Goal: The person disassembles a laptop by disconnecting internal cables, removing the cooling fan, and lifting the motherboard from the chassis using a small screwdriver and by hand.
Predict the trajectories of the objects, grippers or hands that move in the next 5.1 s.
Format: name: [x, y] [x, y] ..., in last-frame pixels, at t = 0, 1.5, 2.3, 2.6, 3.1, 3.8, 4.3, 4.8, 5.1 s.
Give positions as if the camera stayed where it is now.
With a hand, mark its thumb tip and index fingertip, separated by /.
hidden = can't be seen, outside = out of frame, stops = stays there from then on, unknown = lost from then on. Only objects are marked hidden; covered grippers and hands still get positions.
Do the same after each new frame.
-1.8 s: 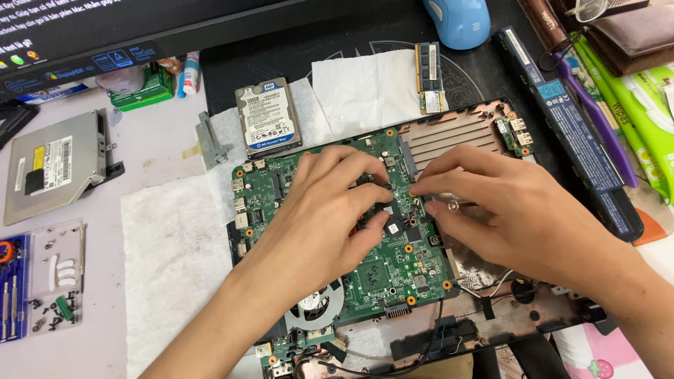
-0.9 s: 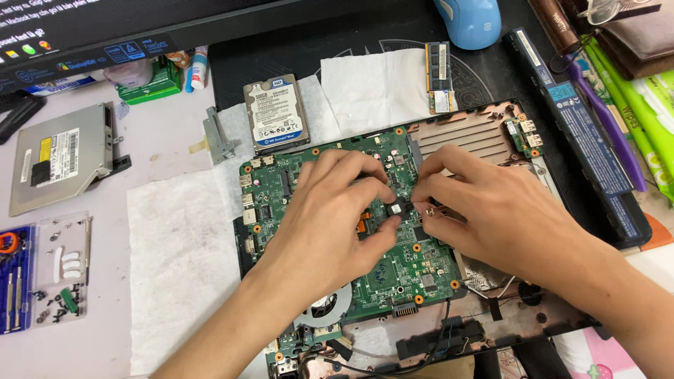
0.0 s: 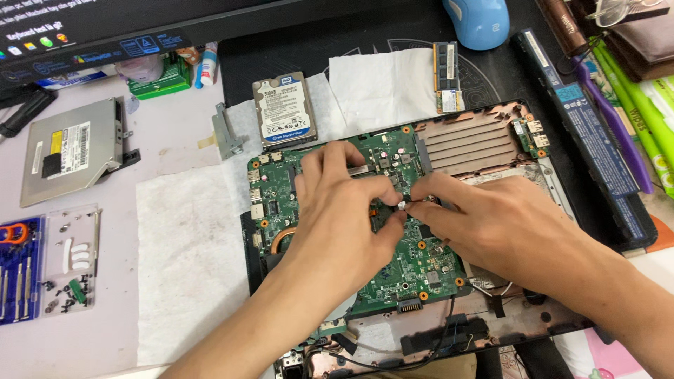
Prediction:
green laptop motherboard: [376, 223] [337, 262] [334, 267] [334, 245] [385, 239] [418, 272] [441, 264] [483, 212] [492, 161]
cooling fan with copper heat pipe: [342, 305] [291, 348] [306, 348] [316, 324] [398, 292] [430, 354] [456, 339] [567, 265] [566, 228]
small silver screwdriver: hidden [500, 290] [497, 285] [503, 276] hidden hidden [600, 317] [591, 325] [630, 315]
left hand: [403, 218]/[397, 209] [243, 320]/[244, 253] [180, 303]/[214, 219] [135, 316]/[208, 208] [122, 298]/[236, 172] [144, 294]/[335, 232] [223, 229]/[448, 96] [172, 235]/[234, 201] [189, 254]/[224, 234]
right hand: [449, 212]/[419, 210] [474, 294]/[459, 279] [470, 289]/[458, 274] [474, 284]/[474, 281] [487, 266]/[555, 320] [492, 282]/[558, 333] [525, 257]/[554, 316] [529, 247]/[566, 326] [557, 226]/[617, 321]

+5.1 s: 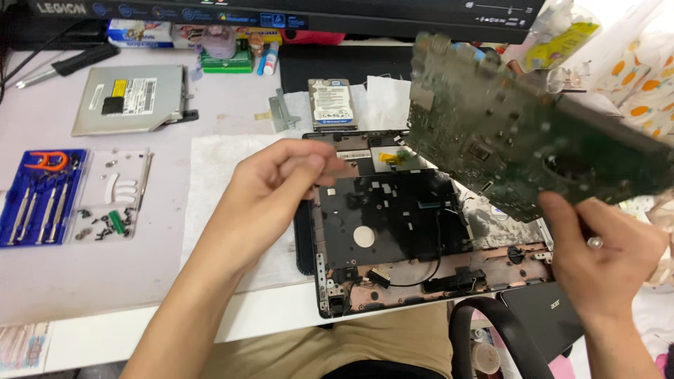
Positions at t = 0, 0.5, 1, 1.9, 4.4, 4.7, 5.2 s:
green laptop motherboard: [516, 137] [510, 134] [467, 161] [479, 168] hidden [512, 187] [481, 193]
cooling fan with copper heat pipe: [569, 166] [581, 146] [524, 171] [527, 178] hidden [575, 193] [534, 180]
small silver screwdriver: [595, 243] [639, 233] [574, 240] [571, 246] hidden hidden [599, 233]
left hand: [318, 160]/[338, 154] [315, 173]/[317, 151] [428, 234]/[427, 224] [397, 181]/[398, 175] [317, 180]/[316, 184] [318, 179]/[318, 184] [305, 168]/[305, 161]
right hand: [548, 191]/[588, 249] [557, 197]/[601, 251] [512, 211]/[533, 257] [509, 221]/[541, 262] unknown

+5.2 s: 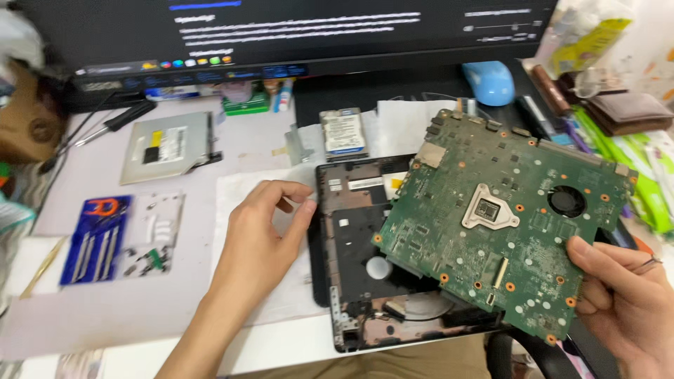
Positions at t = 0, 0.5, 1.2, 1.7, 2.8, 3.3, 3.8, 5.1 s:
green laptop motherboard: [505, 216] [325, 233] [254, 242] [292, 237] [294, 232] stops
cooling fan with copper heat pipe: [567, 200] [365, 181] [293, 200] [328, 191] stops
small silver screwdriver: [648, 263] [498, 239] [329, 212] [372, 203] [599, 184] [639, 235] [638, 244] [445, 332]
black cable with white wire ends: [455, 280] [455, 280] [455, 280] [455, 280] [455, 280] [457, 288] [457, 285] [251, 281]
left hand: [310, 207]/[311, 199] [195, 271]/[218, 255] [143, 291]/[152, 268] [185, 289]/[194, 267] [287, 271]/[241, 322] [469, 237]/[458, 225] [482, 237]/[464, 239] [181, 275]/[187, 269]
right hand: [576, 246]/[610, 289] [383, 212]/[425, 227] [297, 232]/[336, 233] [338, 224]/[382, 220] [589, 192]/[567, 215] [628, 227]/[598, 225] [619, 244]/[586, 244] [440, 335]/[431, 322]

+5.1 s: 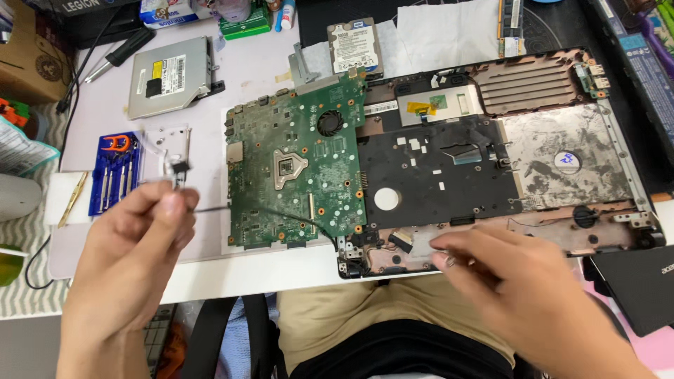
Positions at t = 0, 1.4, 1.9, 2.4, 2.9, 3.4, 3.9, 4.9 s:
small silver screwdriver: [449, 262] hidden [557, 237] [555, 250] [545, 254] [568, 231] [543, 189] [501, 118]
black cable with white wire ends: [247, 210] hidden [342, 154] stops
left hand: [176, 202]/[182, 197] [213, 225]/[184, 231] [361, 237]/[356, 243] [451, 214]/[442, 210] [454, 199]/[431, 204] [412, 149]/[393, 139] [379, 130]/[386, 143] [293, 204]/[271, 118]
right hand: [443, 265]/[435, 252] [538, 209]/[542, 198] [545, 214]/[532, 195] [554, 227]/[530, 204] [546, 225]/[527, 208] [554, 216]/[534, 195] [539, 144]/[531, 140] [494, 125]/[485, 123]

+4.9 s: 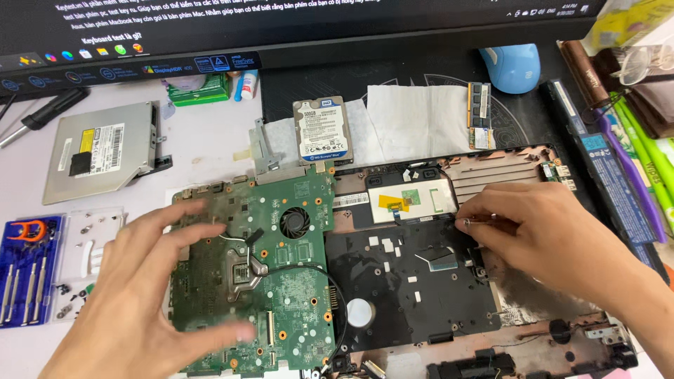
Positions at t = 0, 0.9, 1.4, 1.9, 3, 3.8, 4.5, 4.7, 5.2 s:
green laptop motherboard: [255, 272] [248, 278] [256, 275] [252, 277] [145, 249] [213, 247] [290, 265] [303, 261] [271, 252]
cooling fan with copper heat pipe: [295, 221] [291, 225] [303, 218] [299, 214] [202, 191] [268, 187] [352, 210] [357, 210] hidden
small silver screwdriver: [476, 222] [387, 212] [362, 203] [357, 200] [260, 178] [326, 186] [426, 215] [437, 220] [432, 280]
black cable with white wire ends: [300, 266] [300, 266] [300, 266] [300, 266] [331, 268] [363, 283] [401, 299] [415, 302] [386, 284]
left hand: [250, 335]/[224, 229] outside/[121, 320] outside/[127, 327] outside/[119, 338] outside [89, 320]/[114, 287] [184, 276]/[208, 274] [197, 268]/[220, 265] [179, 270]/[202, 266]
right hand: [469, 229]/[460, 224] [360, 221]/[357, 250] [336, 211]/[342, 235] [334, 206]/[345, 234] [230, 190]/[244, 199] [291, 193]/[307, 204] [394, 217]/[407, 232] [406, 219]/[412, 237] [391, 292]/[371, 301]

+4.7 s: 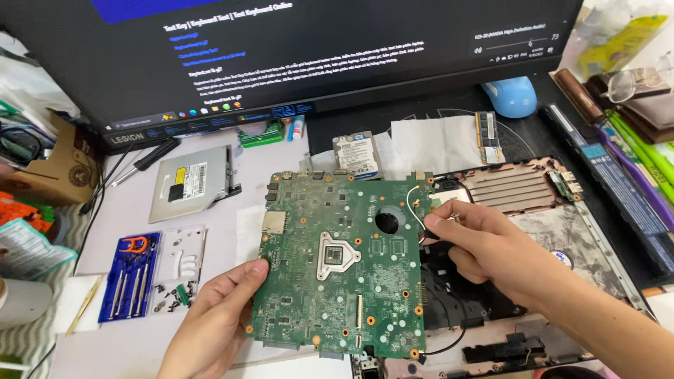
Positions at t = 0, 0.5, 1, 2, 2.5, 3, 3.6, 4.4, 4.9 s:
green laptop motherboard: [345, 261] [317, 262] [321, 275] [336, 273] [333, 268] [288, 329] [352, 325] [359, 308] [350, 311]
cooling fan with copper heat pipe: [388, 221] hidden hidden hidden [387, 209] [409, 247] [476, 236] [471, 277] [418, 323]
small silver screwdriver: [454, 219] [452, 260] [494, 273] [429, 228] [467, 234] [491, 296] [531, 259] [527, 290] [503, 358]
black cable with white wire ends: [442, 290] [418, 266] [468, 318] [439, 275] stops
left hand: [263, 266]/[279, 266] [246, 273]/[262, 273] [254, 275]/[270, 274] [261, 275]/[278, 276] [248, 245]/[256, 253] [230, 294]/[229, 263] [258, 275]/[268, 273] [274, 274]/[294, 286] [275, 290]/[293, 287]
right hand: [428, 220]/[435, 235] [418, 268]/[403, 282] [456, 281]/[448, 303] [405, 244]/[433, 249] [416, 241]/[420, 246] [437, 264]/[447, 233] [476, 249]/[477, 231] [480, 273]/[468, 262] [471, 307]/[448, 300]

